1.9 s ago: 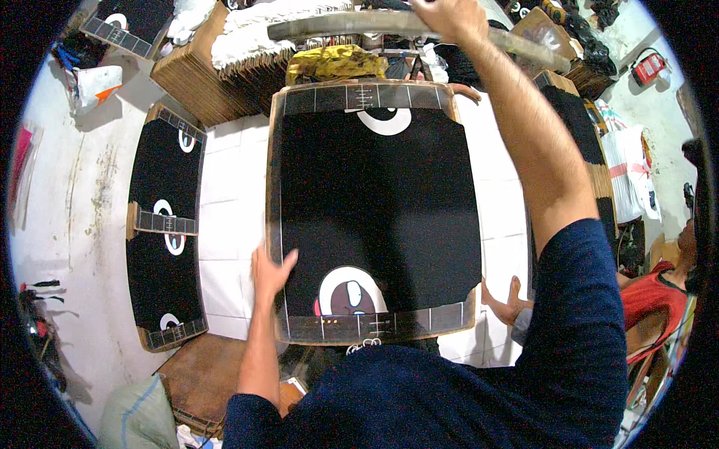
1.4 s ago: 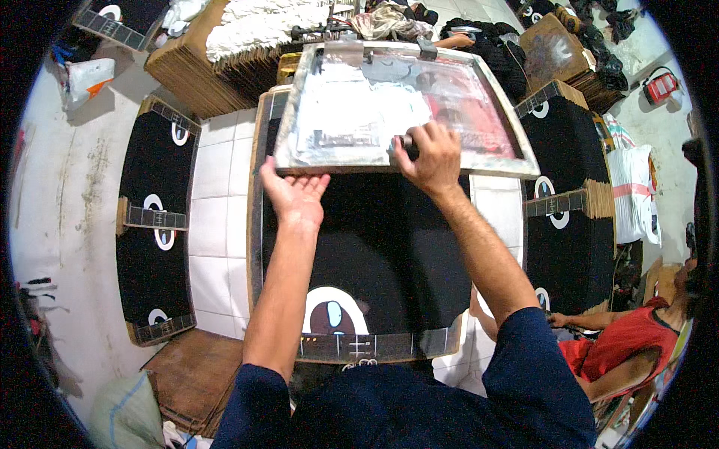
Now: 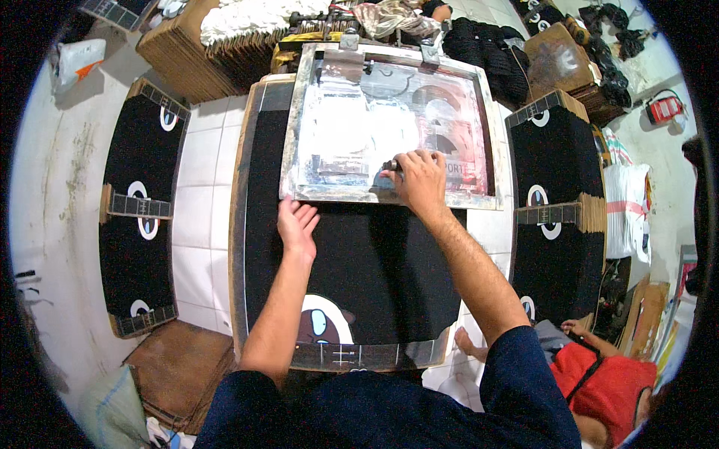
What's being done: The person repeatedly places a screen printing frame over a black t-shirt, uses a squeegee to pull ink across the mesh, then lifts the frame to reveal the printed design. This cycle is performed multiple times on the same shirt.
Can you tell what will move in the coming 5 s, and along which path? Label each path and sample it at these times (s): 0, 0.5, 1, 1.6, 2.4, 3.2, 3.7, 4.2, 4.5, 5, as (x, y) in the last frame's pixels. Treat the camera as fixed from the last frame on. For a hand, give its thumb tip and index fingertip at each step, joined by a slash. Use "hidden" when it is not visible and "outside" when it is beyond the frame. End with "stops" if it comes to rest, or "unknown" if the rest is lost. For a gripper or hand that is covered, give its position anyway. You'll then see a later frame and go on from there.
screen printing frame: (391, 127) (387, 125) (385, 126) (379, 122) (372, 130) (376, 125) (373, 121) stops
small reddish squeegee: (400, 166) (392, 88) (382, 116) (381, 129) (380, 103) (381, 125) (378, 178) stops
wide gray squeegee: (343, 68) (343, 68) (343, 68) (343, 68) (343, 68) (343, 68) (343, 68) (335, 72) (332, 116) (336, 95)
left hand: (286, 189)/(292, 192) (325, 211)/(278, 180) (322, 212)/(277, 180) (324, 213)/(280, 180) (327, 212)/(281, 180) (327, 211)/(282, 179) stops
right hand: (390, 172)/(398, 163) (399, 101)/(394, 92) (394, 124)/(379, 116) (402, 139)/(398, 133) (398, 113)/(399, 105) (405, 140)/(404, 133) (376, 116)/(380, 95) (349, 87)/(348, 63) (354, 120)/(351, 113) (355, 103)/(353, 94)

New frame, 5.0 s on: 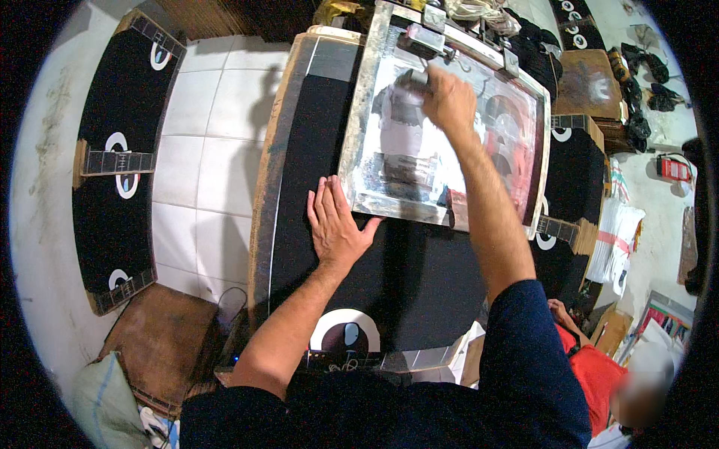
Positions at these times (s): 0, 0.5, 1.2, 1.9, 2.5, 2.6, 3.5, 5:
screen printing frame: (446, 123) (451, 128) (442, 125) (443, 123) (455, 133) (454, 129) (454, 131) (570, 74)
small reddish squeegee: (458, 210) (458, 210) (458, 210) (458, 210) (476, 211) (476, 201) (477, 177) (644, 97)
wide gray squeegee: (422, 85) (414, 141) (426, 72) (428, 58) (428, 50) (428, 50) (428, 50) hidden
left hand: (377, 217)/(333, 176) (372, 208)/(333, 167) (375, 212)/(338, 176) (368, 207)/(330, 171) (355, 199)/(322, 171) (354, 198)/(322, 169) (347, 198)/(318, 170) unknown
right hand: (427, 94)/(430, 83) (426, 154)/(420, 135) (422, 92)/(436, 62) (427, 74)/(436, 49) (460, 222)/(464, 190) (463, 210)/(466, 186) (472, 182)/(471, 164) (621, 72)/(624, 68)

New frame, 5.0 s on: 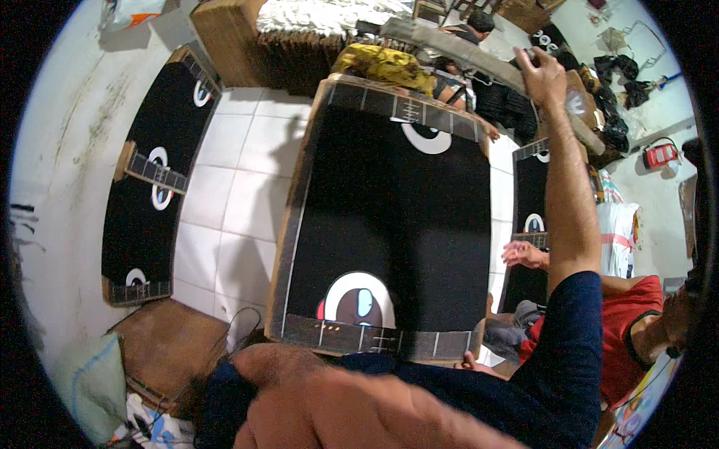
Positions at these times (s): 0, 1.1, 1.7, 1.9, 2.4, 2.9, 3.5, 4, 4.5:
screen printing frame: (489, 70) (480, 56) (497, 50) (512, 55) (516, 57) (491, 50) (488, 48) (495, 52) (491, 60)
small reddish squeegee: (531, 55) (510, 21) hidden hidden hidden hidden (521, 8) (519, 25) hidden
board with black printed shirt: hidden hidden (304, 236) (308, 233) (310, 236) (262, 181) (349, 223) (345, 208) (396, 219)
left hand: outside (395, 388)/(394, 372) (293, 288)/(294, 290) (300, 298)/(296, 291) (276, 312)/(273, 308) (234, 196)/(232, 204) (469, 336)/(467, 324) (242, 293)/(241, 299) (265, 274)/(271, 291)
right hand: (516, 50)/(529, 51) (500, 16)/(514, 15) (564, 31)/(559, 26) (578, 33)/(572, 29) (585, 38)/(579, 34) (563, 24)/(558, 20) (504, 5)/(515, 5) (505, 21)/(518, 24) (518, 29)/(529, 42)

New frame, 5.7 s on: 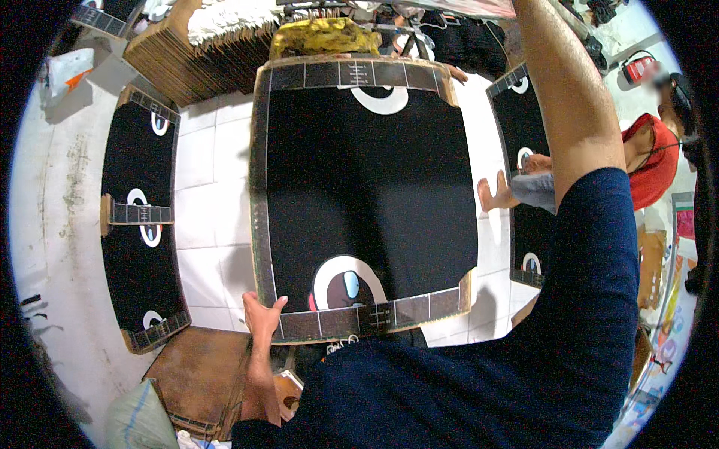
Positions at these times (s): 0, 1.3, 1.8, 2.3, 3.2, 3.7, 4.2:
screen printing frame: (472, 7) (392, 93) (387, 90) (386, 92) stops
small reddish squeegee: hidden (391, 71) (398, 91) (399, 106) (398, 105) (416, 148) (416, 148)
left hand: (284, 299)/(253, 294) (340, 177)/(297, 148) (342, 177)/(298, 149) (335, 177)/(297, 148) (338, 177)/(302, 146) (344, 178)/(298, 146) (345, 178)/(301, 146)
right hand: outside (394, 78)/(390, 72) (398, 99)/(398, 93) (406, 113)/(404, 107) (406, 112)/(405, 105) (404, 136)/(406, 114) (345, 67)/(342, 42)

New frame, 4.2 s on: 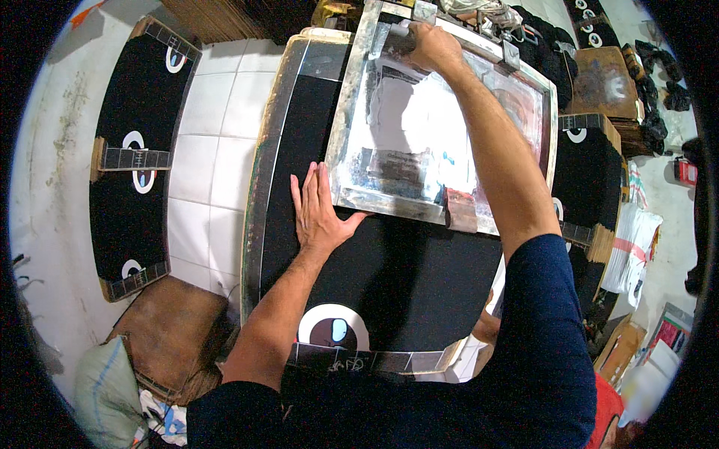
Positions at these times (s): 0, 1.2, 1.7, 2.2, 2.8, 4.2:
wide gray squeegee: (402, 42) (418, 67) (426, 77) (437, 107) (410, 42) (405, 117)
right hand: (406, 63)/(412, 30) (424, 81)/(424, 60) (432, 93)/(434, 75) (428, 122)/(446, 117) (409, 64)/(425, 53) (421, 128)/(416, 111)

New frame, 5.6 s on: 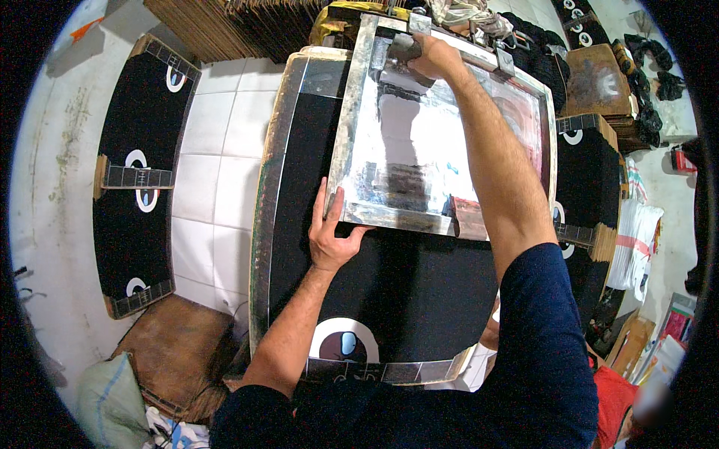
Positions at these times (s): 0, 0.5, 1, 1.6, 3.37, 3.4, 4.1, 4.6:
screen printing frame: (446, 132) (447, 132) (451, 134) (452, 136) (545, 30) (543, 26) (533, 10) (553, 22)
small reddish squeegee: (470, 218) (467, 211) (462, 170) (455, 201) hidden hidden hidden hidden
board with black printed shirt: hidden hidden hidden hidden (292, 240) (289, 237) (266, 216) (183, 350)
left hand: (370, 223)/(342, 185) (369, 222)/(342, 183) (367, 220)/(337, 183) (365, 218)/(337, 181) (283, 319)/(272, 309) (280, 318)/(269, 309) (234, 305)/(232, 305) (147, 363)/(149, 364)
right hand: (411, 64)/(414, 41) (464, 231)/(466, 203) (472, 176)/(464, 170) (458, 214)/(458, 198) unknown

